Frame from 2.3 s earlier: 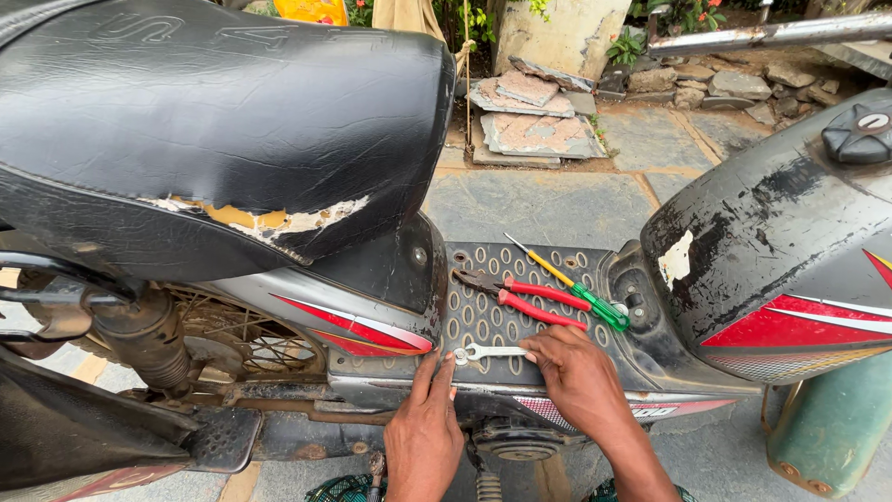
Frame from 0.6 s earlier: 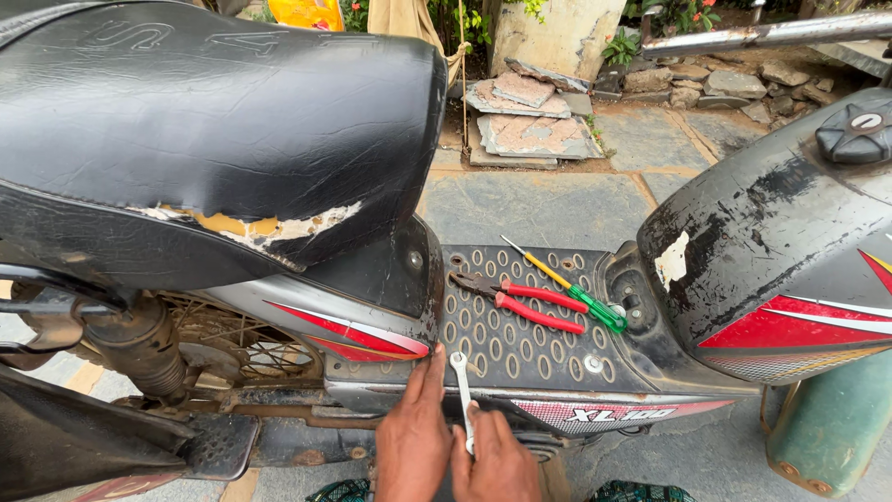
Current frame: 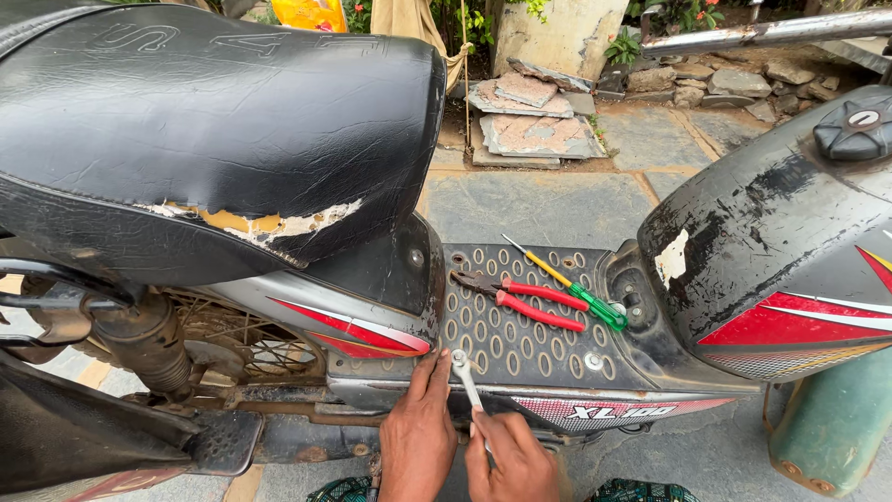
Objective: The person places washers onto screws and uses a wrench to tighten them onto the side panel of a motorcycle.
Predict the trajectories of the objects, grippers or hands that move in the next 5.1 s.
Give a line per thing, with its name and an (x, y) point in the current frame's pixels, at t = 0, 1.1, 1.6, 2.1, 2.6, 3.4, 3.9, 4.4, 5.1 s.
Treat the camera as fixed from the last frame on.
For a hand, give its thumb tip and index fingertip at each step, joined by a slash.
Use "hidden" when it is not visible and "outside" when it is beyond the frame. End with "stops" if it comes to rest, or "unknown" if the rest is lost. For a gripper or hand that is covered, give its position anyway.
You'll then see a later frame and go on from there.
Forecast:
silver open-end wrench: (472, 395) (492, 364) (492, 366) (489, 370) (468, 397) (498, 362) (490, 362) (485, 370) (532, 391)
left hand: (441, 401)/(442, 352) (445, 405)/(444, 352) (446, 398)/(444, 357) (443, 409)/(450, 353) (447, 413)/(444, 348) (439, 405)/(444, 357) (437, 404)/(441, 356) (435, 402)/(447, 355) (463, 395)/(460, 363)
right hand: (476, 434)/(478, 411) (517, 381)/(505, 359) (523, 386)/(507, 362) (519, 391)/(504, 368) (468, 436)/(478, 402) (531, 376)/(515, 354) (519, 377)/(503, 356) (511, 388)/(502, 373) (554, 428)/(550, 397)

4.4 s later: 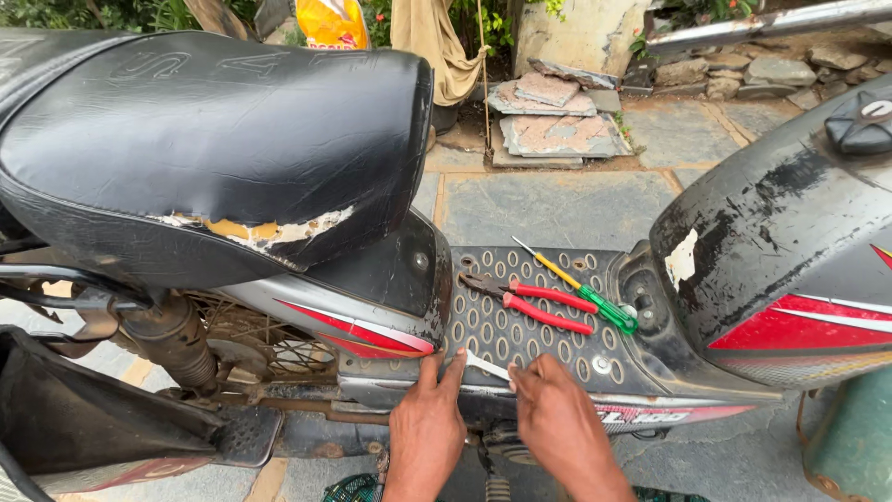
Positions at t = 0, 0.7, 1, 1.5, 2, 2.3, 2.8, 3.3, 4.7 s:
silver open-end wrench: (495, 370) (543, 391) (640, 383) (648, 379) (644, 378) (629, 388) (591, 397) (635, 398) (649, 368)
left hand: (445, 400)/(457, 354) (472, 394)/(469, 362) (572, 386)/(585, 357) (589, 371)/(599, 354) (586, 376)/(598, 359) (588, 375)/(600, 357) (581, 367)/(599, 341) (592, 361)/(595, 353) (590, 366)/(597, 356)
right hand: (520, 388)/(512, 372) (565, 429)/(562, 397) (677, 412)/(672, 383) (683, 397)/(674, 377) (677, 395)/(667, 375) (646, 416)/(645, 388) (564, 437)/(564, 420) (635, 433)/(640, 408) (674, 380)/(675, 366)

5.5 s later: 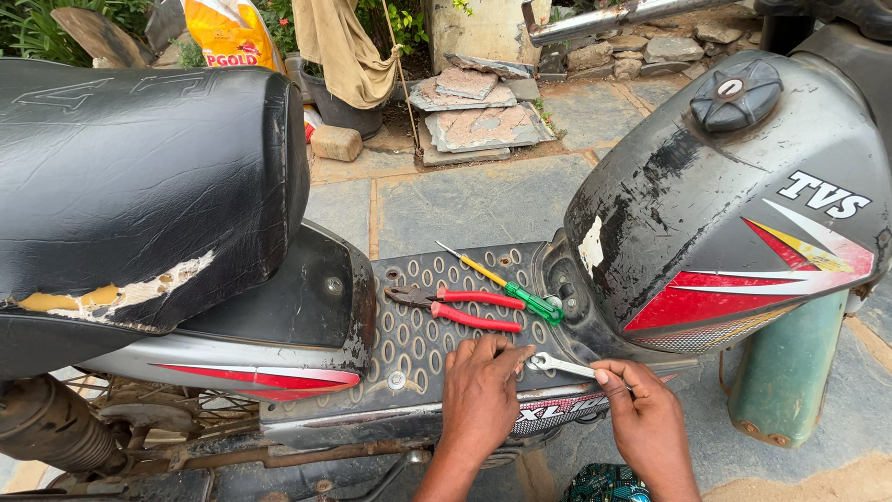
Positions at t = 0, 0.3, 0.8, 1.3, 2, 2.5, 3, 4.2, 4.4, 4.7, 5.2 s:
silver open-end wrench: (574, 368) (573, 366) (562, 380) (539, 396) (558, 398) (572, 385) (572, 377) (555, 392) (534, 395) (534, 399) (575, 385)
right hand: (601, 372)/(599, 366) (598, 369)/(595, 362) (571, 387)/(573, 372) (526, 432)/(544, 390) (575, 431)/(567, 389) (594, 411)/(584, 379) (601, 403)/(578, 363) (562, 428)/(562, 379) (517, 432)/(539, 385) (518, 434)/(528, 387) (595, 409)/(585, 375)

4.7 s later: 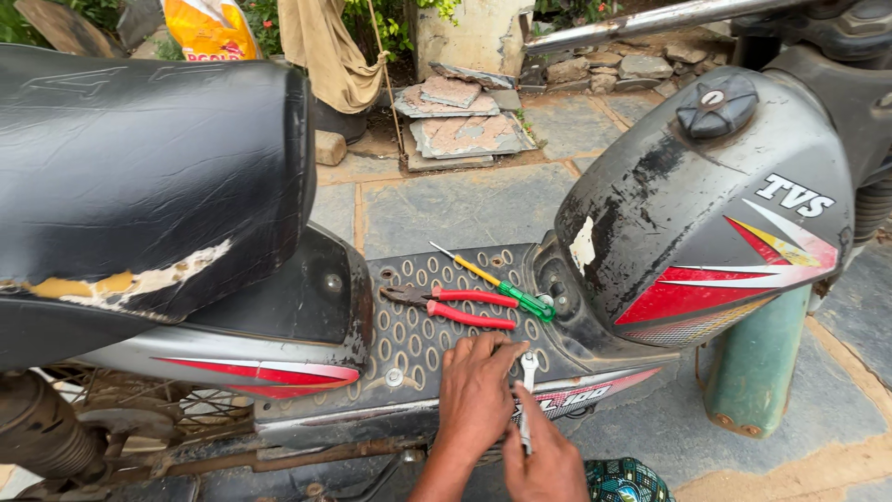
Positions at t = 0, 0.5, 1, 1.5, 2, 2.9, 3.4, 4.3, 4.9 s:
silver open-end wrench: (527, 395) (567, 380) (567, 371) (561, 370) (556, 381) (527, 395) (560, 382) (568, 369) (567, 358)
left hand: (501, 375)/(523, 343) (500, 376)/(525, 351) (501, 380)/(525, 347) (511, 365)/(510, 327) (506, 380)/(530, 332) (508, 374)/(530, 329) (514, 373)/(530, 332) (513, 374)/(527, 325) (515, 376)/(524, 319)
right hand: (511, 429)/(522, 383) (586, 403)/(577, 371) (587, 394)/(569, 357) (580, 392)/(564, 361) (569, 404)/(558, 368) (520, 427)/(524, 380) (572, 407)/(572, 381) (583, 386)/(572, 361) (591, 380)/(574, 350)

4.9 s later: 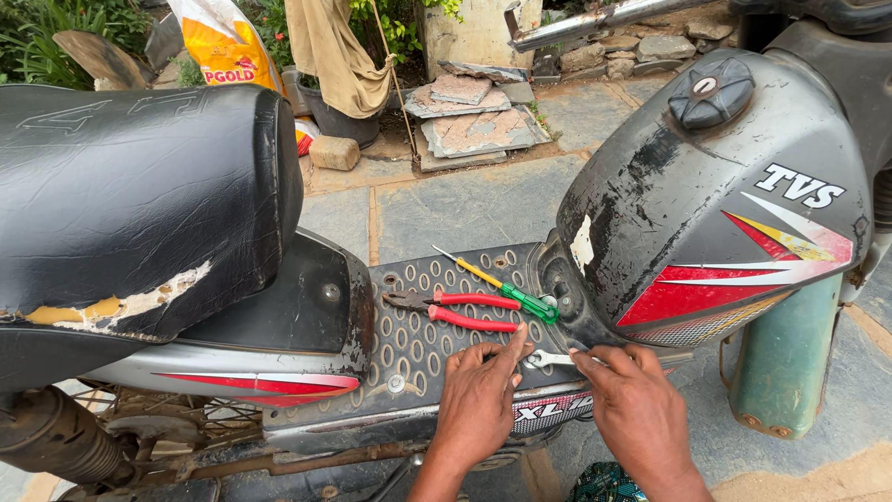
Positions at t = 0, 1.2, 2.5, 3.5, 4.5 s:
silver open-end wrench: (569, 360) (538, 394) (557, 395) (569, 370) (566, 383)
left hand: (515, 380)/(521, 322) (515, 381)/(519, 322) (513, 384)/(523, 351) (511, 385)/(525, 349) (543, 414)/(532, 355)
right hand: (593, 382)/(575, 352) (526, 433)/(542, 389) (565, 432)/(569, 386) (596, 388)/(575, 360) (576, 401)/(583, 385)

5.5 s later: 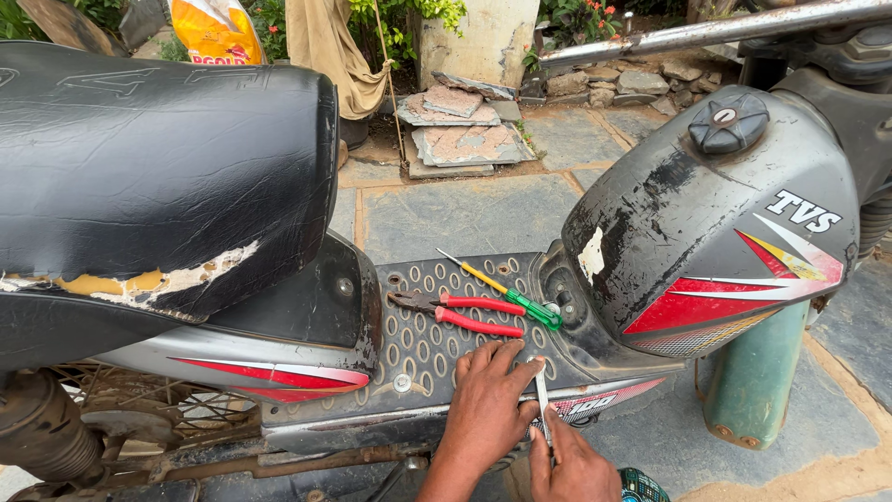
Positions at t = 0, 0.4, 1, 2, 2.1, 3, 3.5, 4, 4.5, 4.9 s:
silver open-end wrench: (542, 400) (551, 402) (505, 418) (443, 366) (443, 365) (438, 378) (441, 386) (435, 406) (439, 405) (459, 376)
left hand: (532, 410)/(537, 362) (541, 417)/(539, 360) (496, 416)/(480, 386) (435, 407)/(392, 379) (435, 406)/(394, 380) (434, 405)/(396, 377) (432, 408)/(396, 376) (427, 421)/(395, 376) stops
right hand: (539, 436)/(552, 407) (550, 436)/(559, 405) (518, 441)/(511, 414) (462, 368)/(455, 351) (461, 367)/(454, 353) (455, 387)/(446, 366) (455, 399)/(449, 376) (441, 432)/(446, 400) (452, 429)/(454, 402) (485, 381)/(471, 363)

